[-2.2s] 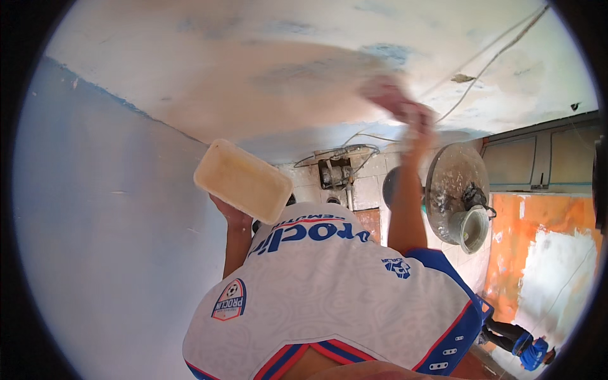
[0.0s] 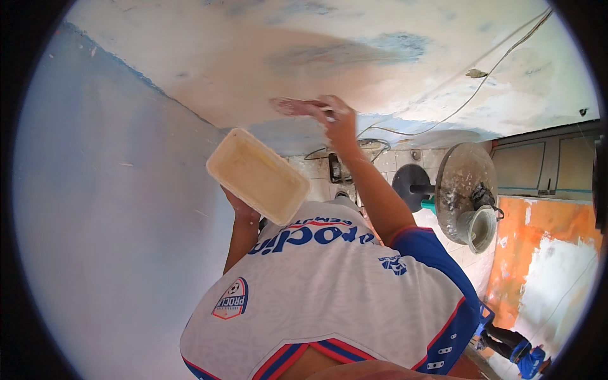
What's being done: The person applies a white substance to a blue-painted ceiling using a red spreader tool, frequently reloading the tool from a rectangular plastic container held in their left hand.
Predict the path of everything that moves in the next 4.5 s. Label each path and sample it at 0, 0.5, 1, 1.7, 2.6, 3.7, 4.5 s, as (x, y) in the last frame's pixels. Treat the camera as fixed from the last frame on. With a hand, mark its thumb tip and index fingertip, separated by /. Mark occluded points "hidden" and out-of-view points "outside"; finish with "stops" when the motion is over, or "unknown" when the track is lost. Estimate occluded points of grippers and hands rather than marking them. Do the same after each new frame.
red putty spreader: (295, 106) (376, 80) (418, 71) (295, 89) (339, 132) (337, 134) (262, 84)
rectangular cream plastic container: hidden hidden hidden (239, 173) (272, 157) (301, 197) (255, 190)
right hand: (319, 105)/(322, 99) (396, 95)/(400, 90) (432, 90)/(434, 88) (333, 82)/(336, 72) (372, 146)/(378, 142) (348, 136)/(350, 130) (279, 89)/(289, 87)

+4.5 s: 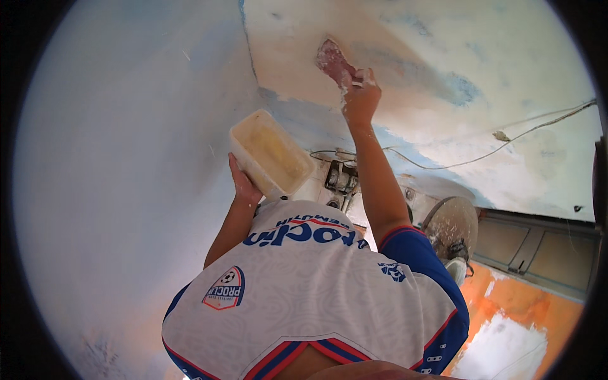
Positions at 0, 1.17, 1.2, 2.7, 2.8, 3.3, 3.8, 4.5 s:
red putty spreader: (333, 62) (475, 118) (469, 116) (358, 73) (404, 72) (459, 104) (472, 118) (378, 81)
rectangular cream plastic container: (272, 154) (274, 160) (273, 161) (273, 157) (277, 156) (297, 147) (294, 153) (294, 123)
right hand: (346, 74)/(353, 77) (480, 133)/(481, 132) (483, 140)/(483, 138) (383, 86)/(389, 82) (426, 89)/(427, 85) (474, 121)/(475, 116) (483, 136)/(486, 136) (406, 101)/(412, 98)

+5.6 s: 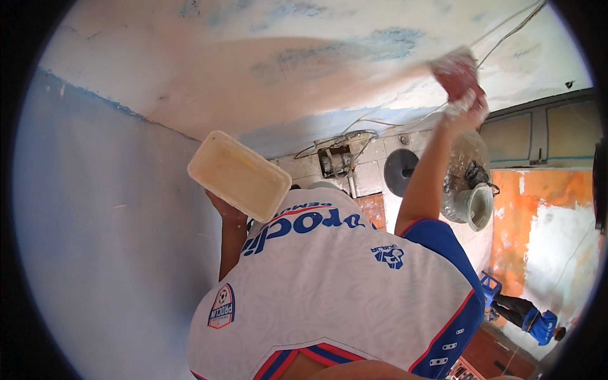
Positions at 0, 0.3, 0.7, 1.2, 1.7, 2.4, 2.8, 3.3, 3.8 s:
red putty spreader: (456, 73) (315, 89) (337, 92) (333, 90) (344, 87) (401, 95) (413, 143) (439, 169) (430, 184)
rectangular cream plastic container: (239, 177) (246, 170) (252, 173) (245, 171) (237, 177) (278, 158) (360, 142) (391, 164) (401, 180)
left hand: (206, 179)/(221, 159) (210, 173)/(227, 151) (213, 178)/(231, 157) (211, 179)/(227, 157) (209, 183)/(224, 160) (239, 168)/(263, 148) (319, 137)/(346, 124) (349, 167)/(366, 139) (359, 186)/(374, 158)
right hand: (472, 90)/(475, 90) (338, 92)/(343, 86) (363, 100)/(367, 91) (354, 94)/(361, 85) (368, 93)/(371, 86) (425, 120)/(433, 115) (435, 159)/(436, 157) (456, 184)/(458, 180) (440, 190)/(439, 180)

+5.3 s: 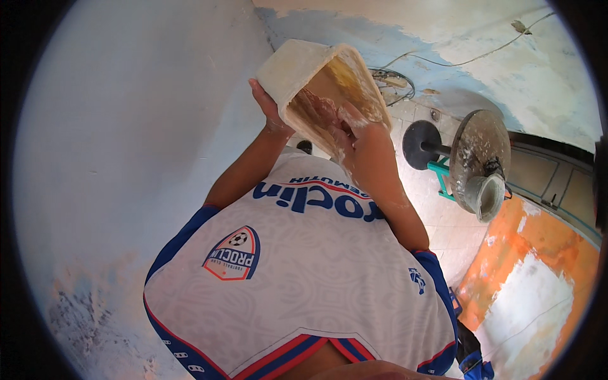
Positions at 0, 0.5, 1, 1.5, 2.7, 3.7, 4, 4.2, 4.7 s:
red putty spreader: (321, 114) (361, 105) (406, 90) (399, 95) outside outside outside outside outside
rectangular cream plastic container: (323, 97) (324, 84) (335, 83) (337, 69) (327, 37) (274, 30) (267, 26) (272, 27) (272, 28)
left hand: (247, 80)/(295, 59) (251, 68)/(293, 49) (269, 66)/(309, 55) (271, 66)/(305, 48) (264, 38)/(291, 16) (221, 27)/(248, 9) (220, 21)/(247, 5) (221, 20)/(248, 3) (219, 26)/(249, 8)
right hand: (339, 128)/(341, 112) (368, 131)/(374, 113) (411, 122)/(430, 105) (405, 122)/(414, 99) outside outside outside outside outside

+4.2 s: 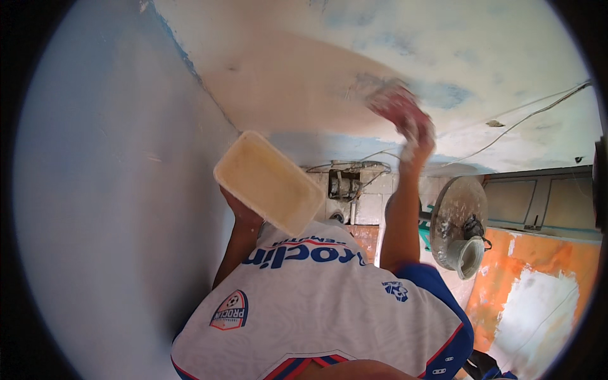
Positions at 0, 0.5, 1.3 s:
red putty spreader: (391, 103) (395, 123) (413, 121)
right hand: (409, 115)/(411, 112) (409, 131)/(410, 127) (423, 132)/(423, 126)

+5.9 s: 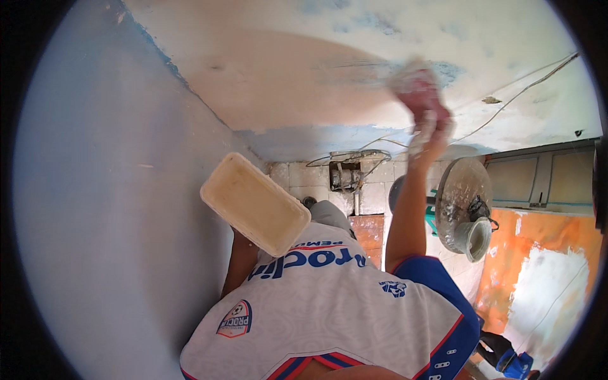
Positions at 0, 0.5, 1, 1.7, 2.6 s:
red putty spreader: (416, 88) (329, 96) (376, 84) (442, 112) (430, 88)
rectangular cream plastic container: hidden hidden (275, 202) (283, 201) (290, 190)
right hand: (420, 108)/(425, 99) (369, 103)/(372, 95) (396, 99)/(400, 93) (454, 131)/(452, 126) (445, 103)/(447, 96)

